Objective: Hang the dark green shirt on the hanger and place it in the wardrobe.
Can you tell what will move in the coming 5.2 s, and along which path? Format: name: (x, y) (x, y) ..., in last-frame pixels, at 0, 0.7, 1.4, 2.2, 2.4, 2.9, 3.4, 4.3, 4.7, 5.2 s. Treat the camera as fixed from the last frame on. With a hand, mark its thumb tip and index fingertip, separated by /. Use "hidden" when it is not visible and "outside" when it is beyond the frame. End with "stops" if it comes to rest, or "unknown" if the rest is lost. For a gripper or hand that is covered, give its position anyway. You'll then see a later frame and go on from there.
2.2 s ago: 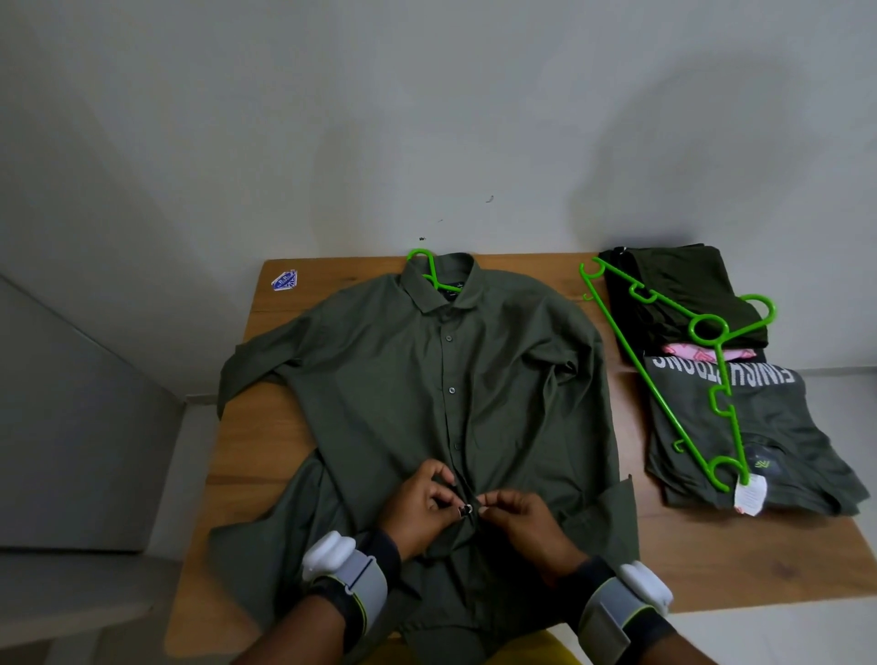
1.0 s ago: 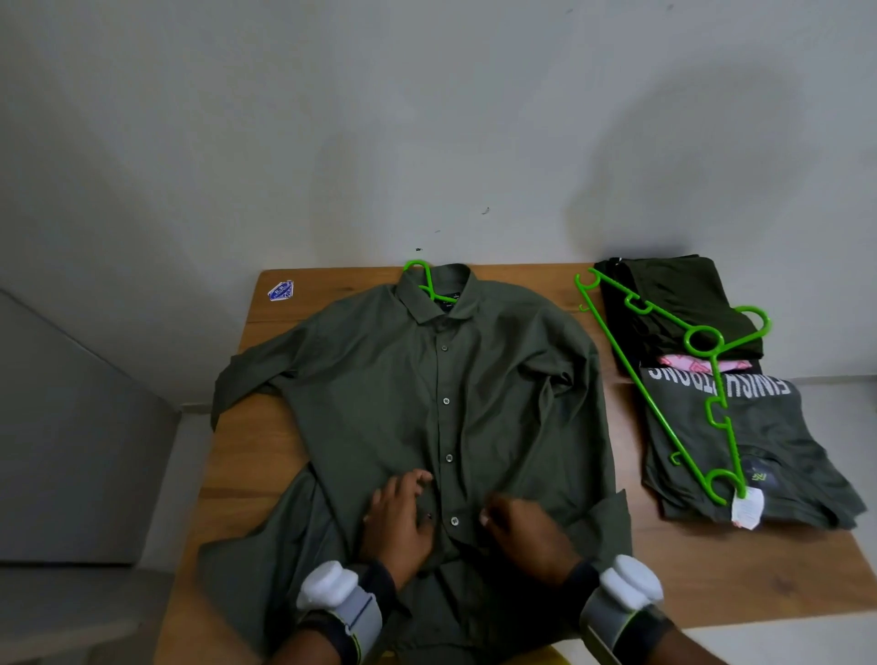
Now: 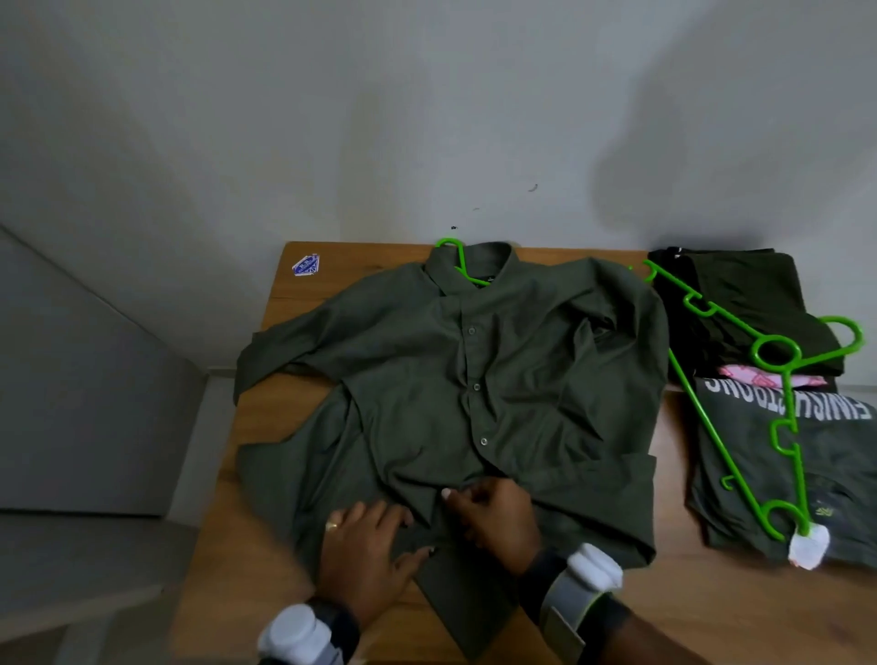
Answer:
dark green button-up shirt: (466, 404) (462, 417) (471, 425) (456, 446) (456, 445) (455, 431) (462, 428) (487, 382) (465, 396) (436, 419)
left hand: (431, 553)/(406, 541) (380, 534)/(375, 533) (369, 500)/(347, 517) (314, 475)/(278, 452) (425, 471)/(416, 427) (397, 449)/(408, 395) (476, 447)/(462, 413) (483, 360)/(462, 349) (456, 486)/(430, 426) (451, 520)/(436, 456)
right hand: (444, 491)/(467, 522) (445, 467)/(452, 482) (396, 463)/(374, 466) (565, 646)/(573, 629) (526, 519)/(540, 479) (577, 451)/(608, 493) (514, 489)/(509, 476) (548, 502)/(509, 456) (491, 451)/(508, 459) (455, 466)/(482, 455)

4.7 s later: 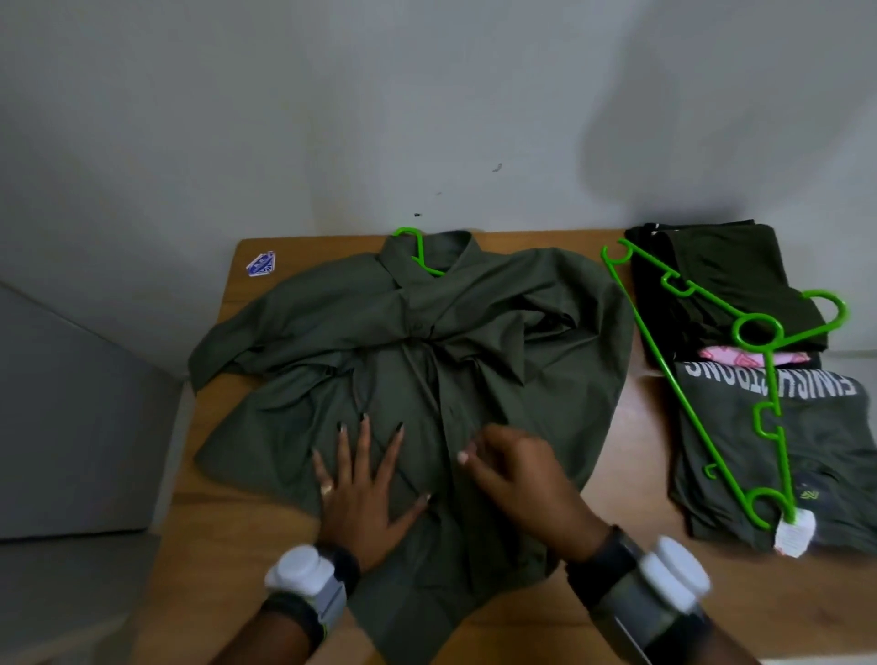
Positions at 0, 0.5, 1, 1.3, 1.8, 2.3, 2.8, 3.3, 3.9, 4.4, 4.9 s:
dark green button-up shirt: (432, 398) (402, 424) stops
left hand: (428, 493)/(399, 430) (421, 532)/(403, 464) (430, 458)/(427, 453) (430, 470)/(431, 470) (415, 471)/(415, 471) (414, 477)/(416, 474) (417, 473)/(420, 473) (410, 454)/(421, 472) (416, 465)/(425, 462) (415, 477)/(403, 460) (414, 472)/(399, 455)
right hand: (458, 458)/(475, 467) (425, 473)/(455, 458) (433, 482)/(448, 461) (450, 463)/(458, 472) (452, 452)/(446, 455) (433, 473)/(428, 478) (430, 477)/(425, 475) (422, 481)/(430, 473) (438, 473)/(435, 468) (434, 478)/(433, 470) (424, 478)/(433, 472)

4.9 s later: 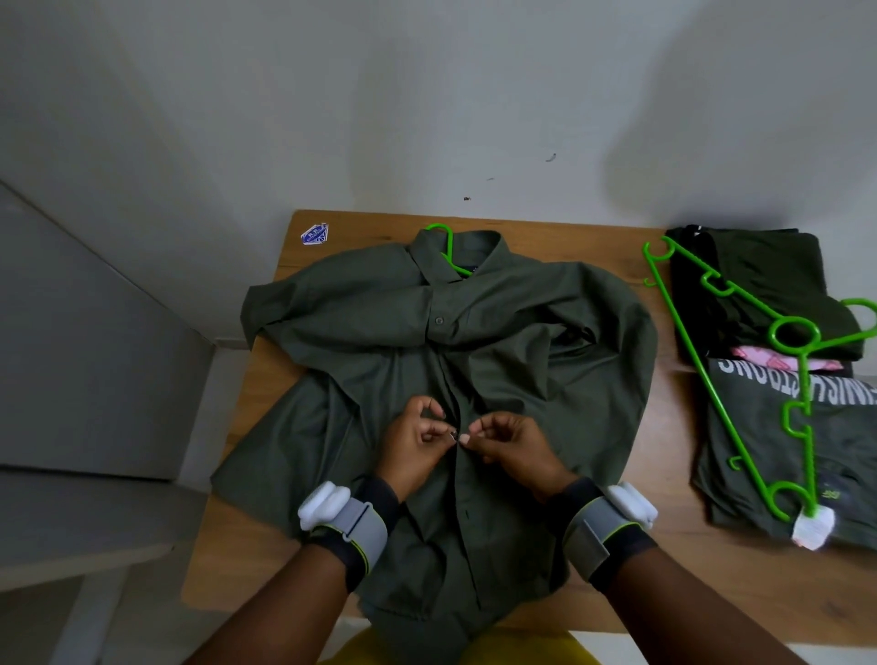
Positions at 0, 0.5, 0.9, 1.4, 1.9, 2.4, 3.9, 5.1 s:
dark green button-up shirt: (447, 391) (449, 390) (449, 393) (449, 392) (449, 395) (450, 394) (449, 413) (444, 410)
left hand: (452, 435)/(441, 417) (454, 426)/(439, 408) (452, 426)/(438, 414) (454, 429)/(440, 417) (451, 424)/(428, 415) (451, 423)/(442, 421) (470, 521)/(467, 474) (468, 516)/(474, 509)
right hand: (461, 441)/(471, 436) (469, 441)/(469, 433) (466, 439)/(468, 432) (464, 440)/(463, 434) (458, 434)/(459, 434) (475, 437)/(475, 433) (535, 479)/(527, 502) (483, 511)/(486, 517)

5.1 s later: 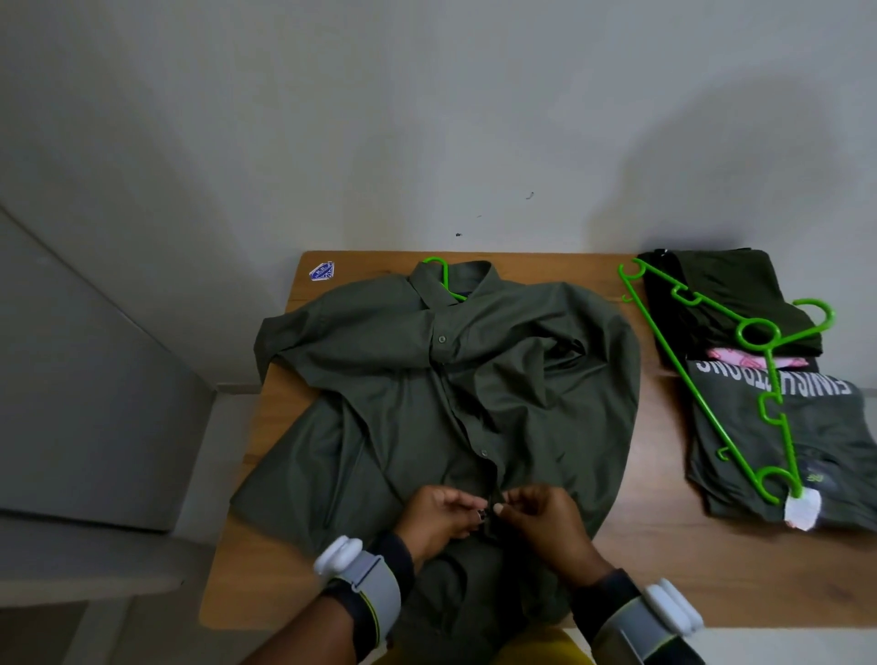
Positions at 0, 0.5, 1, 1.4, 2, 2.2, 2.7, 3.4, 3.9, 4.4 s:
dark green button-up shirt: (449, 418) (448, 420) (450, 420) (451, 420) (450, 420) (449, 420) (450, 420) (451, 420) (453, 420) (447, 398)
left hand: (479, 518)/(484, 510) (470, 525)/(455, 496) (466, 521)/(449, 497) (472, 515)/(455, 496) (468, 502)/(448, 485) (471, 496)/(463, 490) (466, 503)/(452, 487) (487, 500)/(467, 484) (456, 533)/(452, 533) (487, 430)/(452, 385)
right hand: (493, 512)/(496, 517) (495, 524)/(496, 507) (504, 521)/(503, 496) (497, 528)/(503, 503) (479, 520)/(500, 497) (484, 515)/(502, 497) (482, 526)/(487, 508) (495, 508)/(491, 510) (511, 408)/(510, 411) (459, 287)/(465, 294)

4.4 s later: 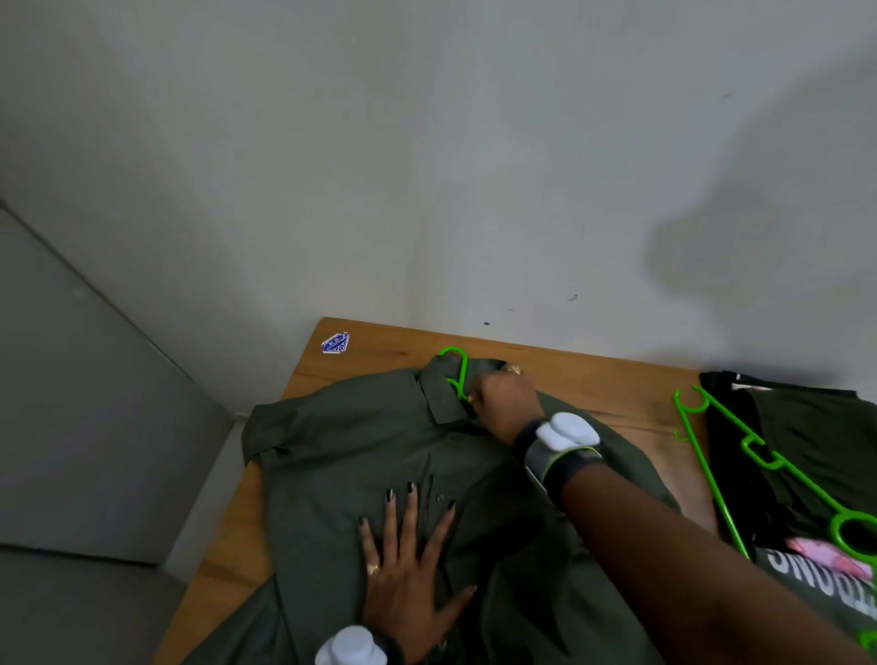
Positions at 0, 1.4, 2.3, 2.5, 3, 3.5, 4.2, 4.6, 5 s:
dark green button-up shirt: (438, 535) (394, 532) (392, 564) (414, 533) outside hidden hidden hidden hidden
green plastic hanger: (460, 387) (348, 162) hidden hidden hidden hidden hidden hidden hidden
left hand: (478, 593)/(447, 516) (272, 224)/(231, 148) unknown
right hand: (474, 396)/(481, 402) (445, 212)/(458, 188) unknown

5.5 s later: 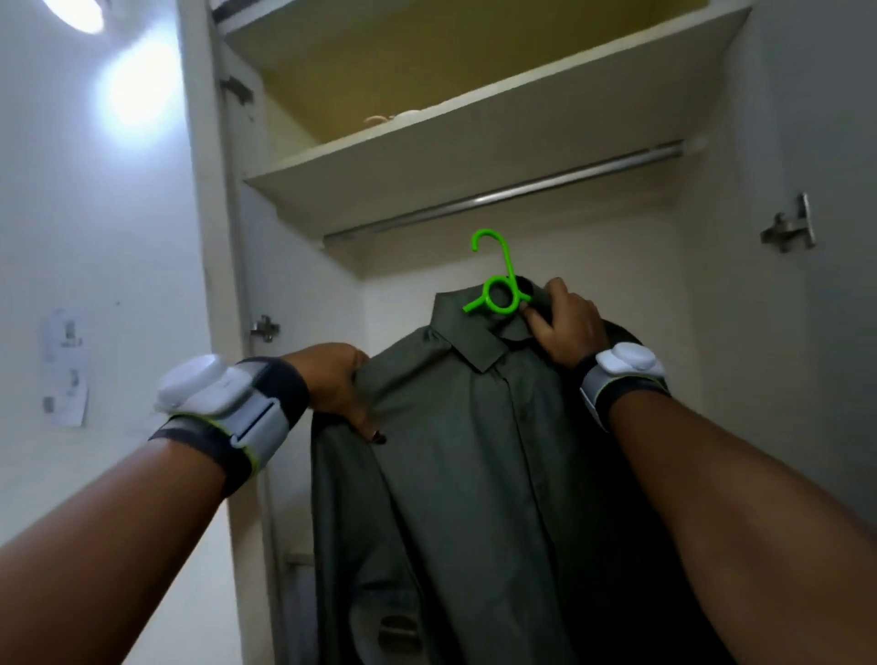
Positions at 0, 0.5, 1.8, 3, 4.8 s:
dark green button-up shirt: (493, 507) (442, 451) (415, 417) (381, 361) (381, 380)
green plastic hanger: (500, 293) (450, 282) (418, 280) (390, 240) (381, 260)
left hand: (383, 437)/(372, 395) (341, 373)/(330, 347) (367, 306)/(343, 300) (343, 251)/(312, 242) (436, 476)/(414, 470)
right hand: (523, 306)/(547, 306) (463, 298)/(477, 302) (422, 295)/(426, 301) (396, 252)/(404, 254) (447, 475)/(447, 473)

